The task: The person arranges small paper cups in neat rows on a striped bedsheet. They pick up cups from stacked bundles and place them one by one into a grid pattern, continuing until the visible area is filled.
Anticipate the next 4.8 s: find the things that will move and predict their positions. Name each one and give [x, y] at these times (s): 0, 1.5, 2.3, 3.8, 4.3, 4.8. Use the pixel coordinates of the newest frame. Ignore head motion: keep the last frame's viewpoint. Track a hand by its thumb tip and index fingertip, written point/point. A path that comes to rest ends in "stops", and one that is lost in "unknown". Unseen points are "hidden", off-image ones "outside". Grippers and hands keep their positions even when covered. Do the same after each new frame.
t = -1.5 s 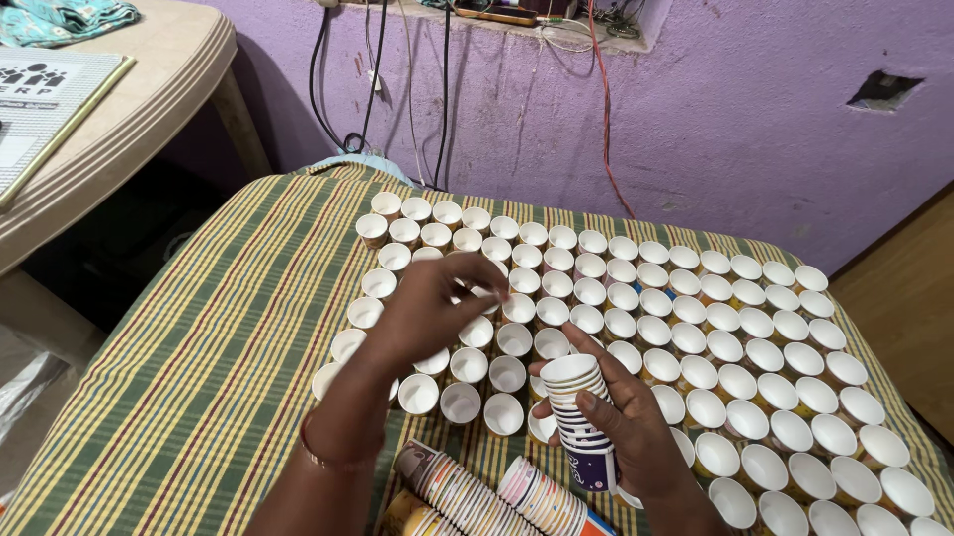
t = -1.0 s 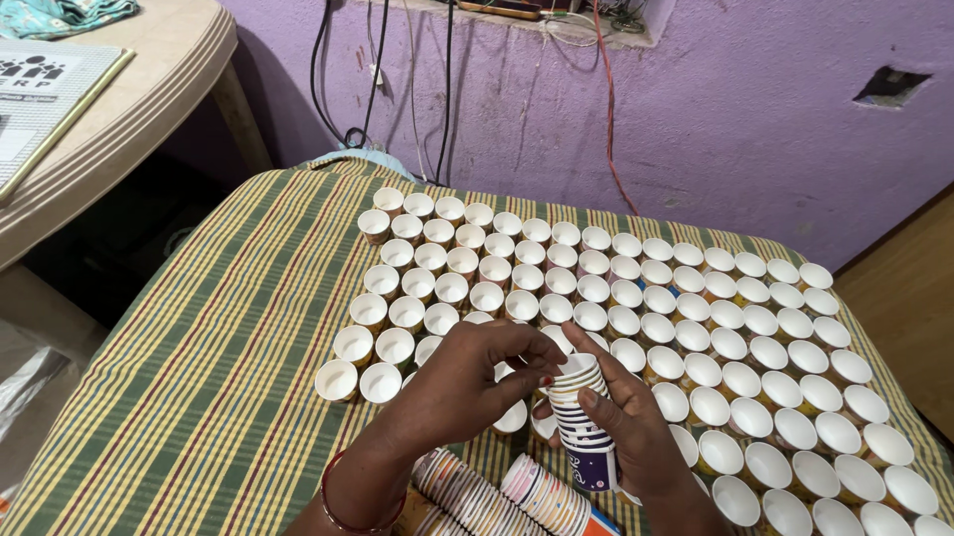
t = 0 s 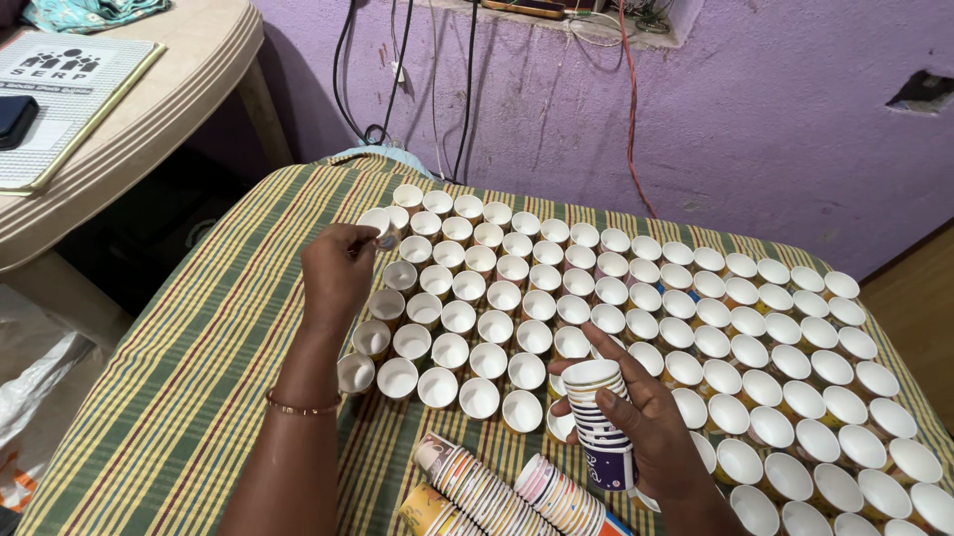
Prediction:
short stack of purple tea cups: [602, 426] [600, 424] [592, 445] [592, 437] stops
small patterned paper cup: [377, 226] [380, 244] stops
left hand: [372, 243]/[372, 233] [376, 260]/[377, 246] [554, 400]/[566, 379] [354, 286]/[362, 277] [355, 286]/[369, 278] [386, 282]/[383, 266]
right hand: [598, 392]/[587, 329] [596, 393]/[583, 331] [596, 406]/[567, 348] [595, 394]/[572, 338] stops

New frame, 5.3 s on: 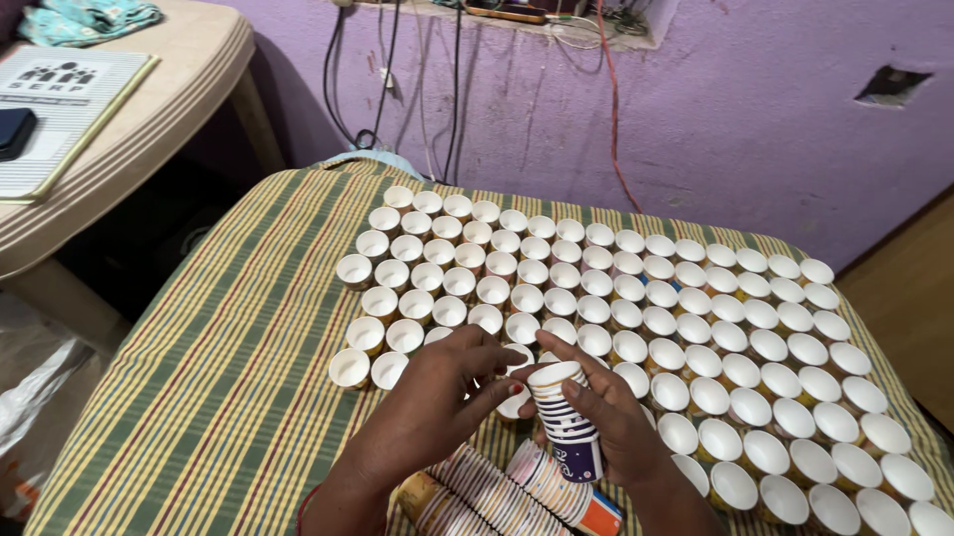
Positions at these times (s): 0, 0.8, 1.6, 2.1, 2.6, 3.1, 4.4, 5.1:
short stack of purple tea cups: [566, 423] [562, 432] [561, 427] [558, 429] [558, 427] [563, 422] [561, 414] [563, 404]
small yellow paper cup: hidden [543, 368] [336, 292] [343, 298] stops
small yellow paper cup: hidden hidden hidden hidden hidden hidden [530, 351] [307, 309]
left hand: [513, 388]/[522, 362] [513, 377]/[512, 378] [333, 306]/[331, 301] [337, 312]/[337, 306] [342, 308]/[336, 291] [521, 385]/[533, 356] [499, 361]/[516, 342] [312, 328]/[302, 316]
right hand: [569, 383]/[541, 339] [560, 393]/[533, 346] [555, 386]/[534, 341] [550, 389]/[531, 342] [551, 385]/[530, 345] [586, 362]/[531, 350] [575, 365]/[533, 369] [574, 364]/[532, 342]

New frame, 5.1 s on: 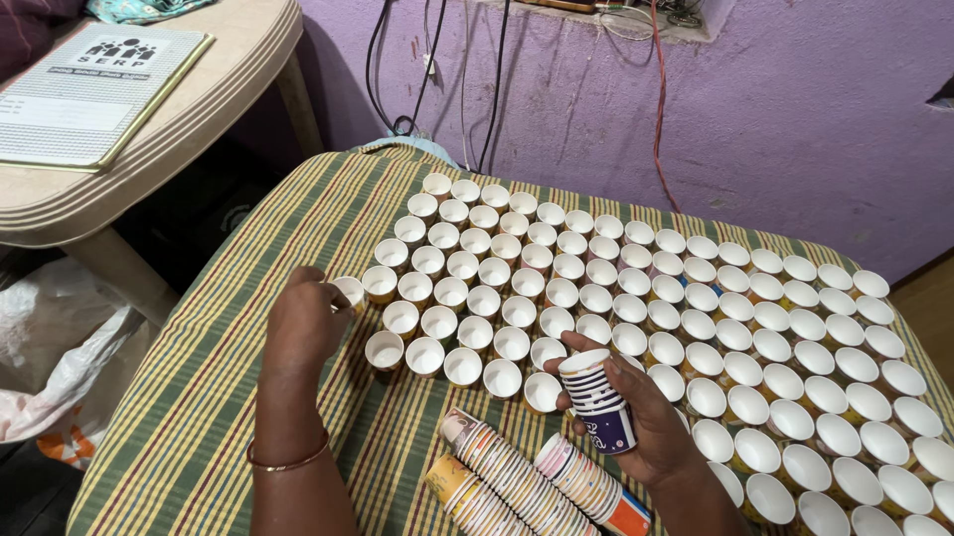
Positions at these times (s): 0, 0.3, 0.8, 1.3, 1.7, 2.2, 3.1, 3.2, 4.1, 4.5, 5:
small yellow paper cup: [347, 293] [361, 309] stops
small yellow paper cup: hidden hidden hidden hidden hidden hidden [525, 315] [493, 301] [340, 354] stops
left hand: [349, 312]/[340, 299] [351, 331]/[352, 317] [351, 333]/[355, 314] [347, 333]/[356, 317] [436, 309]/[431, 279] [566, 388]/[587, 375] [499, 325]/[515, 290] [475, 310]/[482, 279] [358, 365]/[328, 328] [354, 362]/[323, 315] [356, 362]/[325, 313]

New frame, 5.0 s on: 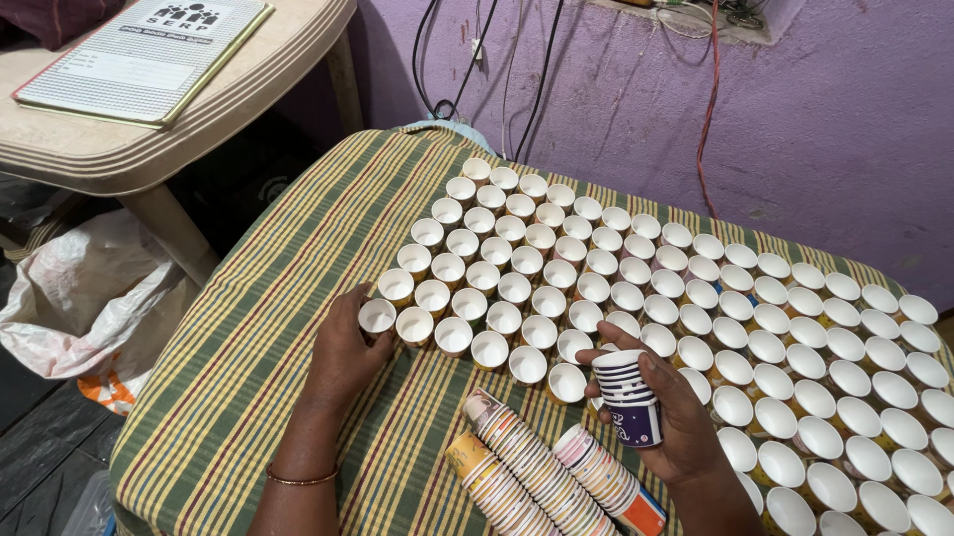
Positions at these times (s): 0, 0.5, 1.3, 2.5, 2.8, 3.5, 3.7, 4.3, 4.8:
short stack of purple tea cups: [629, 399] [631, 398] [631, 398] [630, 410] [634, 403] [700, 371] [709, 372] [716, 371] [727, 371]
small yellow paper cup: [376, 317] [409, 312] stops
purple and yellow paper cup: hidden hidden hidden [635, 360] [608, 322] [492, 244] [471, 226] [431, 153] [444, 153]
left hand: [390, 333]/[365, 283] [372, 340]/[356, 279] [566, 355]/[565, 306] [603, 370]/[606, 363] [578, 319]/[574, 321] [471, 249]/[464, 238] [455, 235]/[444, 230] [430, 172]/[425, 170] [431, 159]/[434, 159]
right hand: [648, 354]/[604, 328] [653, 356]/[607, 333] [659, 354]/[603, 340] [645, 370]/[604, 369] [660, 361]/[610, 350] [741, 338]/[673, 318] [755, 338]/[679, 317] [758, 334]/[688, 316] [773, 329]/[702, 311]

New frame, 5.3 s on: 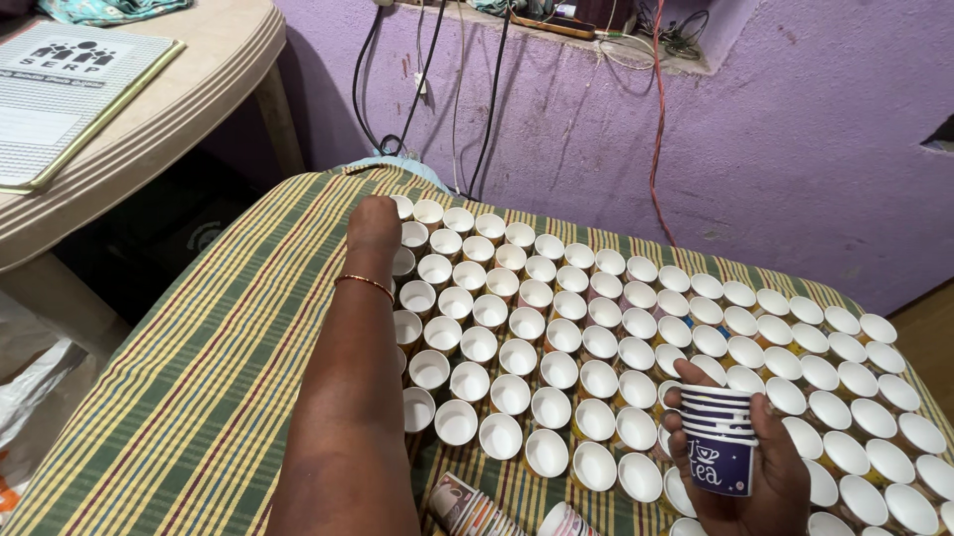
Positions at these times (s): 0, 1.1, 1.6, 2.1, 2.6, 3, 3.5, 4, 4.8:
short stack of purple tea cups: [718, 441] [656, 469] [646, 482] [648, 479] [646, 474] [643, 473] [643, 475] [651, 478] [642, 483]
purple and yellow paper cup: hidden hidden hidden [442, 233] [380, 228] [383, 232] [382, 233] [387, 243] [387, 243]
left hand: [384, 215]/[387, 215] [620, 445]/[631, 408] [617, 457]/[623, 449] [408, 248]/[412, 236] [365, 233]/[368, 231] [368, 239]/[372, 236] [371, 238]/[374, 239] [429, 269]/[424, 238] [627, 472]/[625, 465]
right hand: [765, 392]/[689, 367] [690, 423]/[625, 401] [674, 439]/[609, 414] [671, 432]/[609, 403] [670, 426]/[613, 400] [666, 422]/[608, 398] [664, 425]/[608, 400] [680, 430]/[621, 409] [671, 432]/[617, 411]

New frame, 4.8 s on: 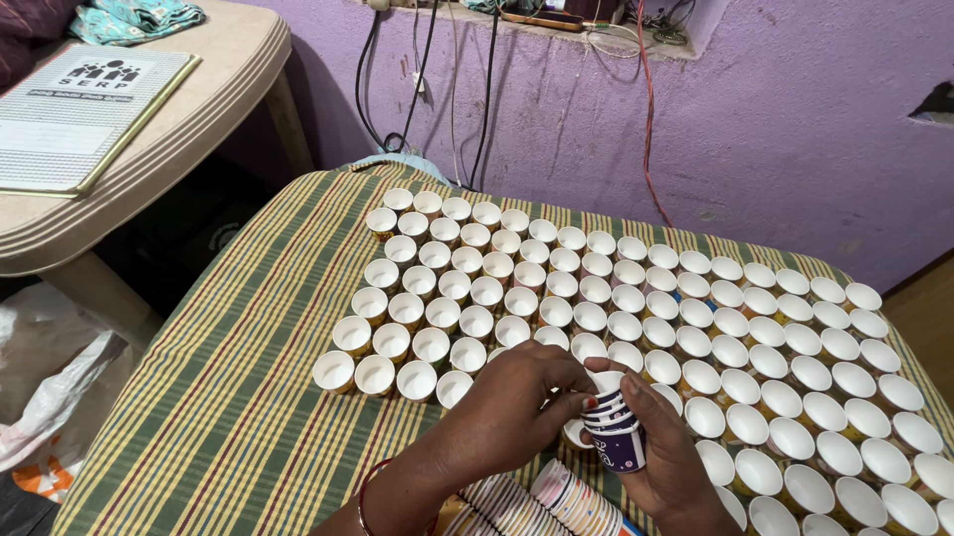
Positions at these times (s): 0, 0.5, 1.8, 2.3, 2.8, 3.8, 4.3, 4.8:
small purple paper cup: hidden [594, 382] [366, 244] stops
small purple paper cup: hidden hidden hidden hidden hidden [588, 390] [568, 370] [342, 253]
left hand: [587, 403]/[587, 400] [574, 386]/[575, 382] [362, 251]/[362, 249] [364, 257]/[356, 241] [469, 326]/[467, 296] [581, 428]/[575, 404] [551, 388]/[553, 377] [355, 266]/[336, 254]
right hand: [636, 378]/[592, 365] [629, 384]/[589, 372] [641, 372]/[599, 358] [643, 374]/[601, 360] [646, 376]/[597, 371] [642, 379]/[589, 377] [613, 396]/[579, 378] [628, 387]/[593, 369]

